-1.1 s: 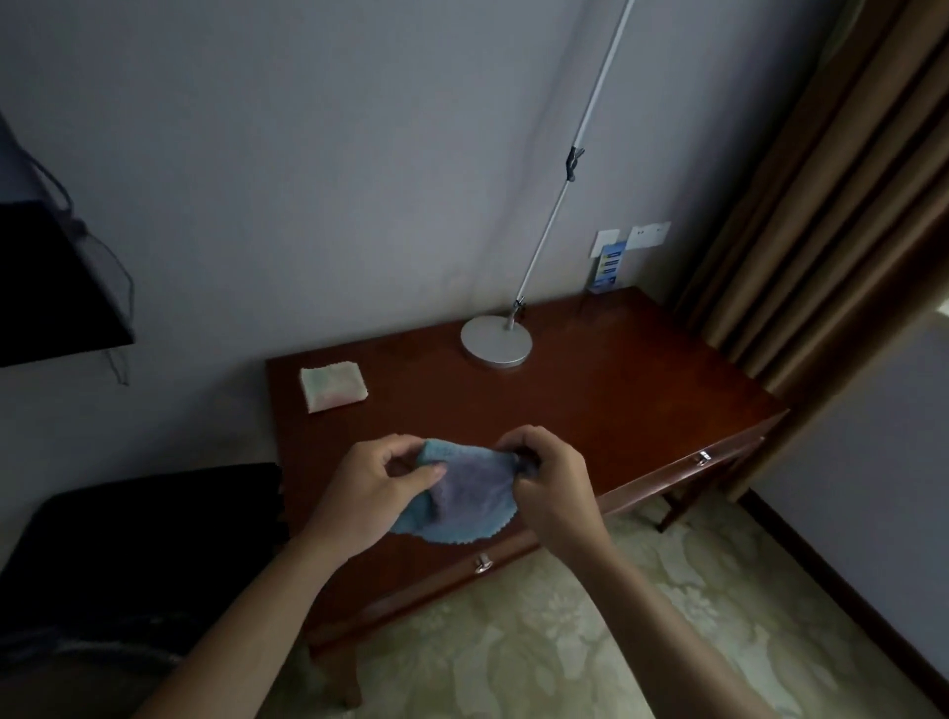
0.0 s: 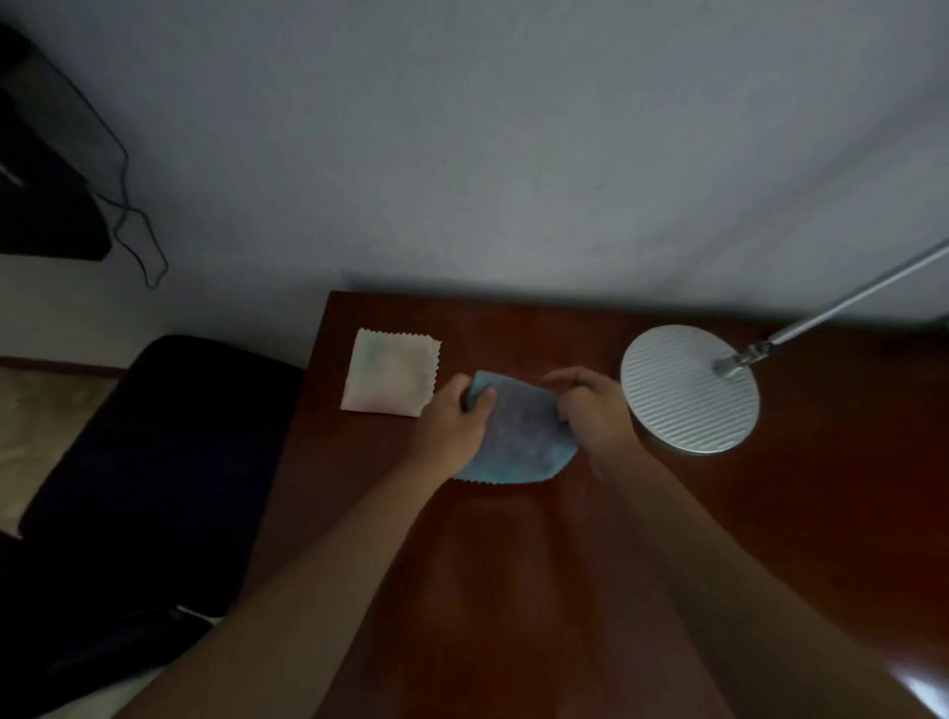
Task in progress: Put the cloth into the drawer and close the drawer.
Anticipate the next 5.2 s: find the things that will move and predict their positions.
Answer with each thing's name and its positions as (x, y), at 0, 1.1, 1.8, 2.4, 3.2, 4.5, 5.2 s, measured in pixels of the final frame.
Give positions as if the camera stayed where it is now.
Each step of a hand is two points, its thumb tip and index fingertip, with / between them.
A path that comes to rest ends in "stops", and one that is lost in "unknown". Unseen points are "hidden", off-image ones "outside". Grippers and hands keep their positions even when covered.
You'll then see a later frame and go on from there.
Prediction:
blue cloth: (516, 430) (507, 376) (507, 376) (507, 376) (507, 376) (508, 376) (472, 550)
cream and pink cloth: (391, 372) (391, 372) (391, 372) (391, 372) (391, 372) (404, 360) (395, 465)
left hand: (490, 387)/(478, 407) (422, 656)/(429, 652) outside outside outside (390, 382)/(359, 376) (389, 492)/(369, 491)
right hand: (567, 410)/(540, 389) (512, 714)/(488, 694) outside outside outside (527, 381)/(555, 381) (467, 569)/(474, 553)

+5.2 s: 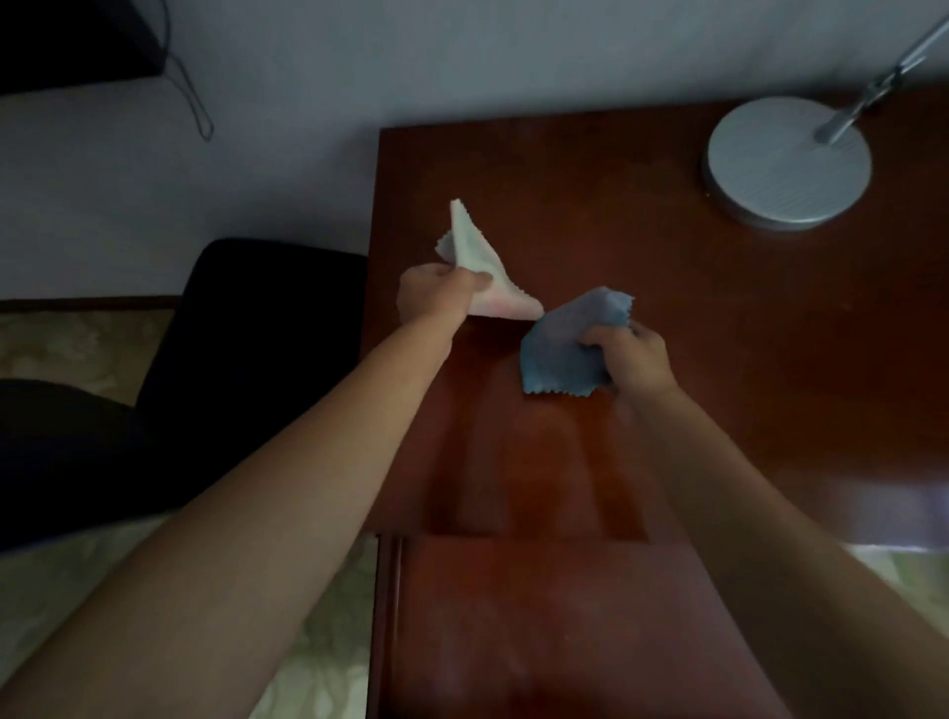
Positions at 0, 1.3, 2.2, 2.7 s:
blue cloth: (571, 345) (581, 647) (574, 521) (574, 521)
cream and pink cloth: (483, 271) (467, 630) (458, 517) (458, 517)
wooden desk drawer: hidden (611, 657) (612, 601) (608, 576)
left hand: (491, 271)/(471, 272) (424, 708)/(412, 653) (477, 679)/(445, 718) (466, 580)/(480, 606)
right hand: (578, 336)/(582, 324) (626, 717)/(639, 676) (633, 701)/outside (650, 599)/(620, 593)

